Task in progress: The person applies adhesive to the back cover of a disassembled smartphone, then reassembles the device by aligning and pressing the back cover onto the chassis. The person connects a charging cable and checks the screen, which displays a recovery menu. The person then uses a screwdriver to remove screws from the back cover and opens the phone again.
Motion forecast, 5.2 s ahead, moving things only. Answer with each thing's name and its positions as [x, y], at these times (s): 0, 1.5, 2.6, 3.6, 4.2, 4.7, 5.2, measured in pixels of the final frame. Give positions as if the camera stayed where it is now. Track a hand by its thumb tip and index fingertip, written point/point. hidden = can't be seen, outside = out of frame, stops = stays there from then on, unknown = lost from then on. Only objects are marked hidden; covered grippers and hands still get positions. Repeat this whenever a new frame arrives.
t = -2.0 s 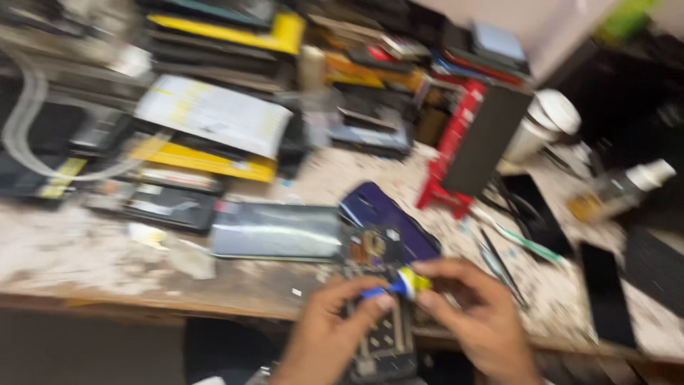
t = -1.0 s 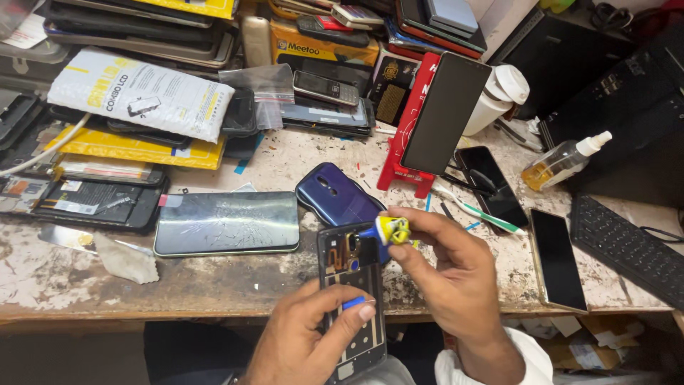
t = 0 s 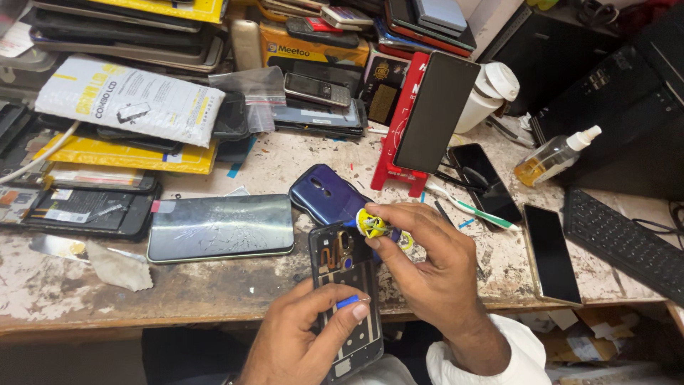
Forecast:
smartphone chassis: [346, 294] [308, 299] [285, 269] [278, 244] [298, 233] [309, 234] [320, 240]
yellow glue tube: [371, 222] [359, 236] [356, 264] [375, 280] [368, 292] [363, 292] [360, 281]
small blue glue cap: [347, 302] [295, 295] [266, 264] [266, 238] hidden hidden hidden
left hand: [359, 311]/[360, 300] [303, 300]/[319, 296] [274, 270]/[294, 267] [266, 246]/[285, 239] [289, 240]/[314, 241] [301, 247]/[328, 255] [308, 256]/[338, 275]
right hand: [374, 240]/[375, 209] [361, 257]/[361, 224] [364, 280]/[361, 250] [383, 298]/[379, 266] [378, 305]/[370, 277] [372, 307]/[363, 277] [371, 294]/[363, 266]

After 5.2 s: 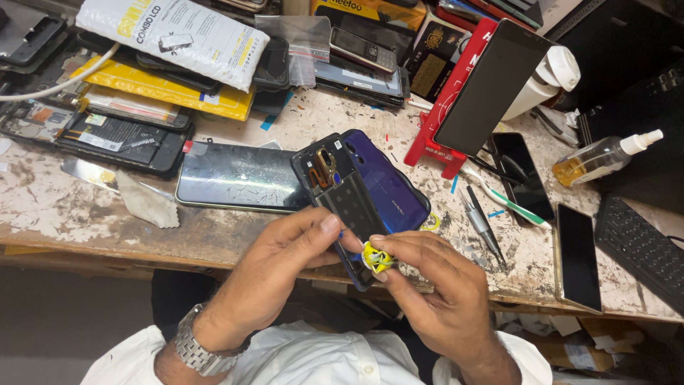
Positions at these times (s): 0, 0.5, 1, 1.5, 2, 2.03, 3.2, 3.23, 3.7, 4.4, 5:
smartphone chassis: [341, 207] [348, 217] [369, 251] [378, 257] [376, 256] [377, 256] [354, 218] stops
yellow glue tube: [375, 257] [374, 247] [376, 230] [377, 218] [383, 200] [384, 199] [421, 258] stops
left hand: [326, 221]/[354, 247] [337, 239]/[361, 261] [361, 275]/[376, 298] [372, 285]/[381, 310] [369, 288]/[381, 306] [369, 288]/[381, 306] [366, 268]/[378, 250] stops
right hand: [385, 272]/[382, 241] [382, 260]/[380, 231] [383, 249]/[381, 215] [383, 236]/[382, 202] [387, 217]/[389, 186] [388, 216]/[391, 186] [424, 281]/[432, 241] stops

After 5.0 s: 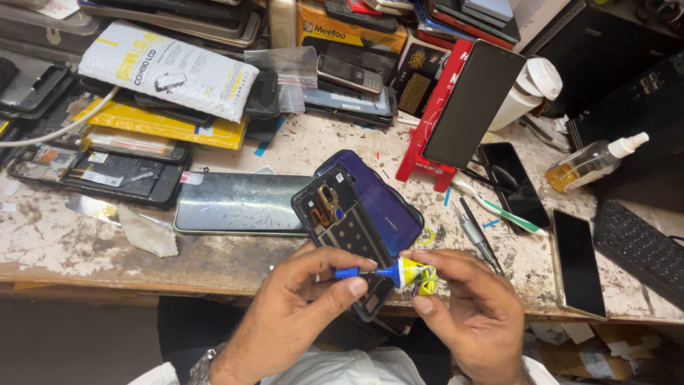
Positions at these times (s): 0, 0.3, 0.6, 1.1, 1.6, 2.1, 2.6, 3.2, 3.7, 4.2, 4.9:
smartphone chassis: [345, 238] [346, 240] [343, 262] [289, 245] [275, 246] [276, 246] [294, 245] [304, 242] [322, 241] [321, 240] [320, 248]
blue-purple phone back cover: [375, 203] [375, 203] [375, 203] [375, 203] [368, 202] [421, 191] [441, 199] [336, 237] [302, 246] [302, 245] [312, 250]
yellow glue tube: [414, 275] [412, 277] [388, 297] [473, 235] [468, 242] stops
small blue glue cap: [347, 273] [347, 275] [339, 292] [441, 221] [444, 215] stops
left hand: [358, 288]/[370, 271] [359, 290]/[368, 274] [349, 303]/[358, 292] [294, 271]/[246, 200] [282, 270]/[189, 193] [282, 267]/[203, 193] [297, 268]/[227, 187] [303, 264]/[256, 196] [298, 257]/[262, 196] [302, 257]/[263, 194] [297, 262]/[264, 205]
right hand: [417, 299]/[421, 258] [414, 301]/[418, 256] [395, 321]/[394, 281] [475, 241]/[482, 223] [369, 252]/[397, 202] [426, 224]/[430, 178] [493, 251]/[439, 201] [356, 304]/[369, 239] [330, 305]/[338, 248] [328, 304]/[338, 246] [333, 312]/[337, 252]

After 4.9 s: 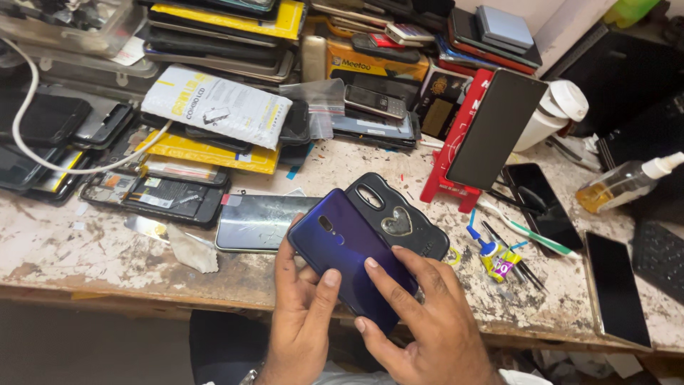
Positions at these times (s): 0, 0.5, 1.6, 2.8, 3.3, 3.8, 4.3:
smartphone chassis: [353, 263] [346, 272] [323, 279] [369, 310] [357, 303] [387, 282] [384, 286]
blue-purple phone back cover: [353, 262] [348, 270] [328, 277] [369, 312] [356, 303] [384, 283] [381, 287]
left hand: [330, 276]/[300, 222] [322, 277]/[294, 228] [306, 286]/[280, 237] [341, 299]/[351, 279] [329, 280]/[337, 259] [354, 293]/[362, 276] [347, 275]/[363, 262]
right hand: [365, 326]/[370, 267] [355, 333]/[364, 273] [387, 315]/[381, 311] [403, 296]/[403, 287] [381, 326]/[381, 306] [406, 306]/[407, 297] [411, 298]/[404, 294]

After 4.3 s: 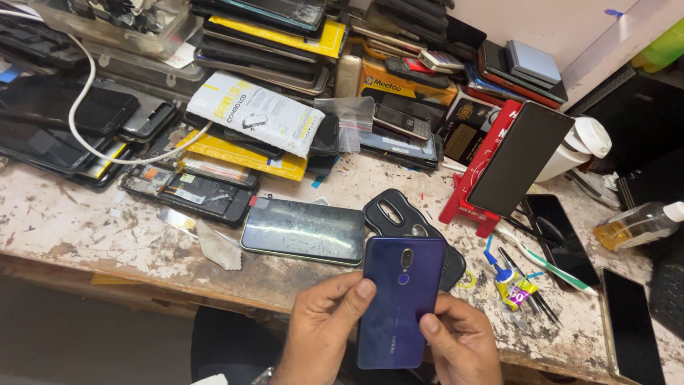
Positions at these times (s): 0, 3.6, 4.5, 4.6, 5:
smartphone chassis: [400, 303] [540, 326] [392, 295] [341, 286] [299, 286]
blue-purple phone back cover: [400, 303] [540, 326] [392, 295] [341, 286] [299, 286]
left hand: [367, 288]/[383, 277] [171, 67]/[189, 45] [364, 297]/[368, 264] [328, 294]/[334, 268] [288, 293]/[292, 261]
right hand: [424, 318]/[418, 313] [550, 358]/[545, 329] [410, 321]/[406, 296] [372, 314]/[366, 295] [379, 182]/[375, 173]

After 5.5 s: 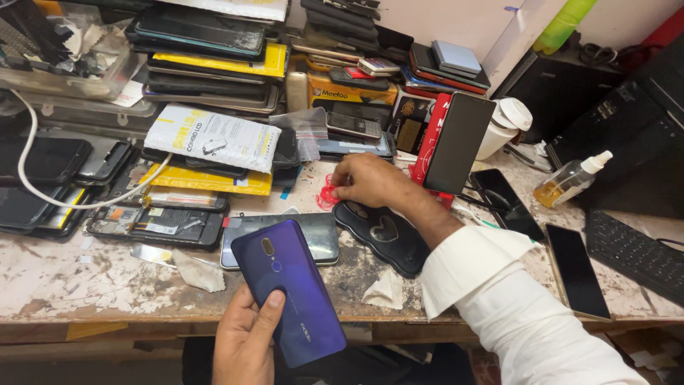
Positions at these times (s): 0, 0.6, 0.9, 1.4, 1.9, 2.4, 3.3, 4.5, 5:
smartphone chassis: [289, 294] [300, 297] [304, 303] [306, 311] [308, 309] [292, 308] [277, 301] [303, 315] [311, 319]
blue-purple phone back cover: [289, 294] [300, 297] [302, 303] [300, 311] [303, 309] hidden hidden hidden hidden
red rubber band: [333, 182] [341, 161] [362, 171] [355, 172] [355, 153] [343, 241] hidden [372, 273] [366, 267]
left hand: [277, 294]/[283, 272] [287, 298]/[294, 273] [282, 294]/[299, 268] [286, 294]/[310, 275] [291, 295]/[314, 272] [284, 282]/[329, 271] [232, 276]/[310, 258] [256, 284]/[333, 272] [266, 288]/[336, 283]
right hand: [334, 191]/[334, 181] [345, 157]/[344, 139] [349, 157]/[345, 145] [354, 173]/[351, 162] [361, 147]/[357, 140] [344, 230]/[335, 220] outside [347, 346]/[342, 304] [321, 371]/[321, 303]

